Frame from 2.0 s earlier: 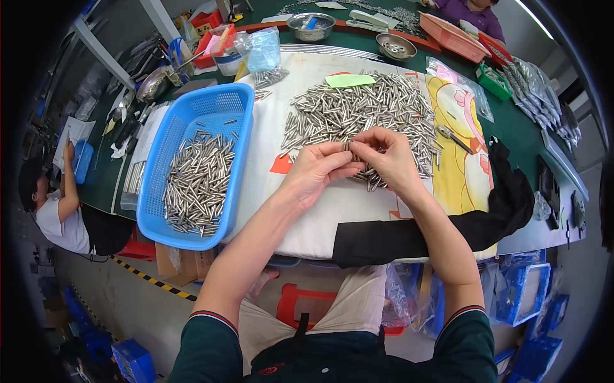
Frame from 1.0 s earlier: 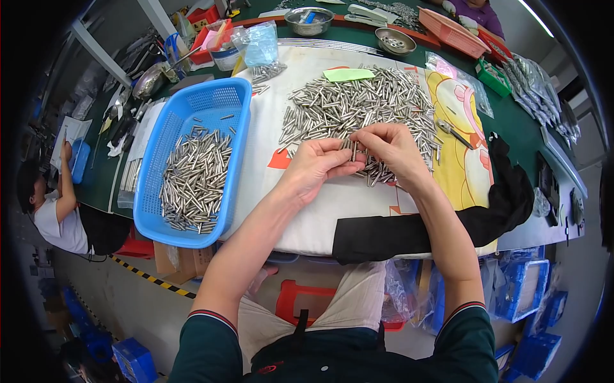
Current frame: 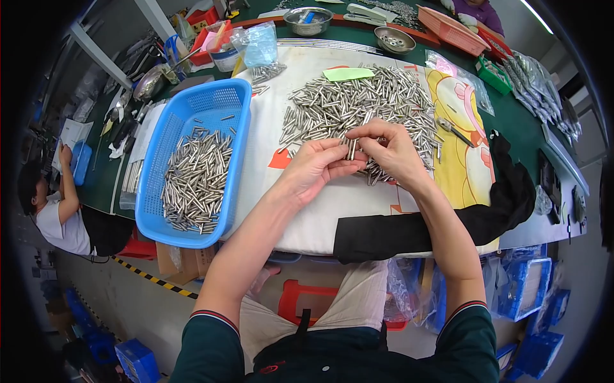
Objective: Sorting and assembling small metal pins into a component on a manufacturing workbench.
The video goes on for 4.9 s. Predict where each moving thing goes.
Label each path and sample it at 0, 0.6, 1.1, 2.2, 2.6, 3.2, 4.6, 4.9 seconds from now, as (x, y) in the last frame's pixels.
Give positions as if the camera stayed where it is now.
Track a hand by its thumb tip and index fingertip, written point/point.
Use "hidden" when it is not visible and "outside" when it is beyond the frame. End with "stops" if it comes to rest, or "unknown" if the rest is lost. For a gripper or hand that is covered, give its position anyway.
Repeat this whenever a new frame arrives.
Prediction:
small bunch of metal pins: (351, 148) (349, 150) (351, 166) (356, 154) (357, 152) (362, 150) hidden hidden
left hand: (343, 145)/(354, 147) (342, 148)/(351, 147) (355, 156)/(362, 137) (357, 163)/(367, 154) (354, 157)/(365, 153) (337, 145)/(345, 119) (287, 167)/(295, 158) (285, 187)/(290, 178)
right hand: (361, 142)/(347, 138) (358, 131)/(350, 134) (345, 138)/(341, 150) (341, 145)/(350, 164) (342, 143)/(355, 165) (354, 124)/(360, 154) (317, 175)/(312, 169) (324, 181)/(326, 173)

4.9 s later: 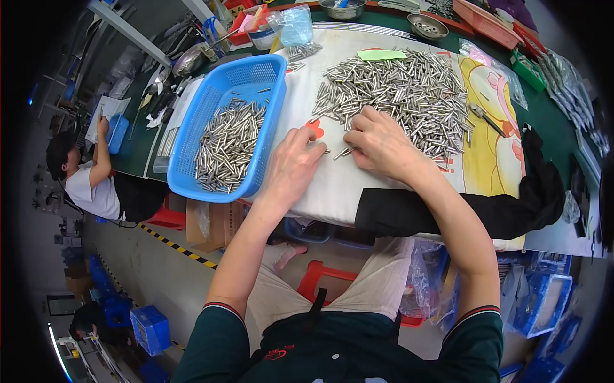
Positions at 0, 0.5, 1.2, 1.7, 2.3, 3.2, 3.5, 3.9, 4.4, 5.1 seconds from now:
small bunch of metal pins: hidden hidden hidden hidden (369, 103) (371, 104) (371, 103) (376, 114) (377, 122) (376, 125)
left hand: (314, 156)/(320, 148) (313, 160)/(315, 156) (310, 123)/(311, 121) (317, 134)/(318, 127) (364, 106)/(365, 97) (365, 110)/(368, 99) (364, 106)/(370, 101) (366, 112)/(373, 114) (370, 117)/(378, 117) (369, 119)/(380, 117)
right hand: (353, 153)/(355, 146) (343, 155)/(346, 153) (365, 148)/(366, 146) (371, 151)/(368, 146) (377, 111)/(377, 102) (375, 110)/(375, 102) (374, 112)/(376, 113) (381, 117)/(381, 120) (380, 117)/(382, 117) (374, 118)/(373, 112)

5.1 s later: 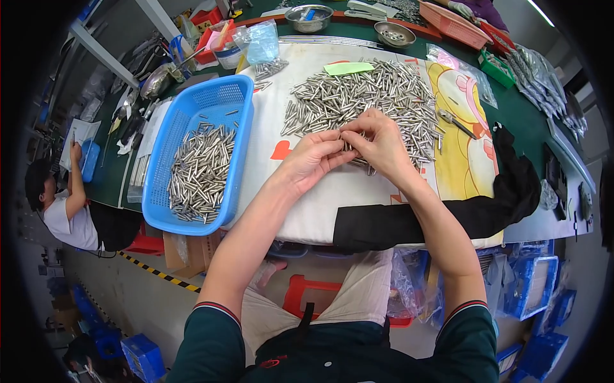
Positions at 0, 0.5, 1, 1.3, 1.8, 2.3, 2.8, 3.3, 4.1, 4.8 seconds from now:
small bunch of metal pins: (346, 143) (346, 142) (343, 151) (342, 155) (340, 164) (343, 164) hidden hidden hidden hidden
left hand: (340, 137)/(351, 134) (344, 141)/(354, 132) (343, 142)/(354, 131) (348, 162)/(350, 128) (338, 174)/(351, 136) (342, 163)/(347, 127) (341, 165)/(344, 126) (334, 173)/(345, 129) (339, 172)/(335, 122) (340, 170)/(333, 113)
right hand: (345, 135)/(343, 129) (346, 129)/(348, 134) (339, 134)/(349, 142) (334, 146)/(347, 156) (330, 154)/(334, 158) (333, 149)/(344, 158) (331, 148)/(347, 154) (337, 151)/(344, 162) (329, 151)/(334, 158) (330, 155)/(327, 160)

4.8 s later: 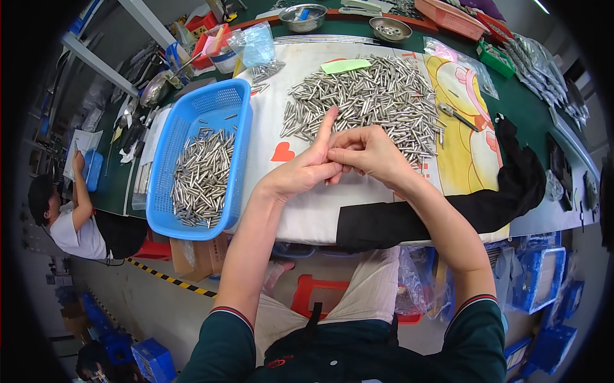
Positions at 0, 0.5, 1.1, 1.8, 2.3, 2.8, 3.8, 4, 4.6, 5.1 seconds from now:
small bunch of metal pins: hidden (346, 139) (346, 138) (346, 138) (341, 142) (327, 144) hidden hidden hidden hidden
left hand: (340, 168)/(331, 111) (347, 152)/(353, 123) (344, 147)/(353, 134) (345, 143)/(352, 133) (348, 147)/(356, 144) (315, 129)/(334, 133) (280, 151)/(277, 144) (307, 160)/(309, 157) (318, 162)/(319, 154) (316, 158)/(317, 152)
right hand: (329, 153)/(327, 159) (347, 130)/(350, 136) (347, 135)/(341, 140) (344, 134)/(348, 141) (339, 132)/(346, 145) (347, 123)/(344, 116) (356, 160)/(360, 154) (358, 165)/(361, 158) (359, 167)/(359, 167) (358, 160)/(359, 156)

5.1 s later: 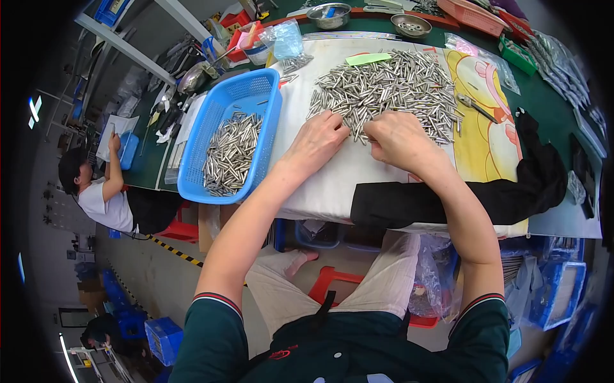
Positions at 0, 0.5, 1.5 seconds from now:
left hand: (337, 141)/(338, 135) (332, 144)/(334, 142) (355, 103)/(358, 98)
right hand: (375, 143)/(376, 139) (376, 149)/(377, 146) (364, 107)/(365, 101)

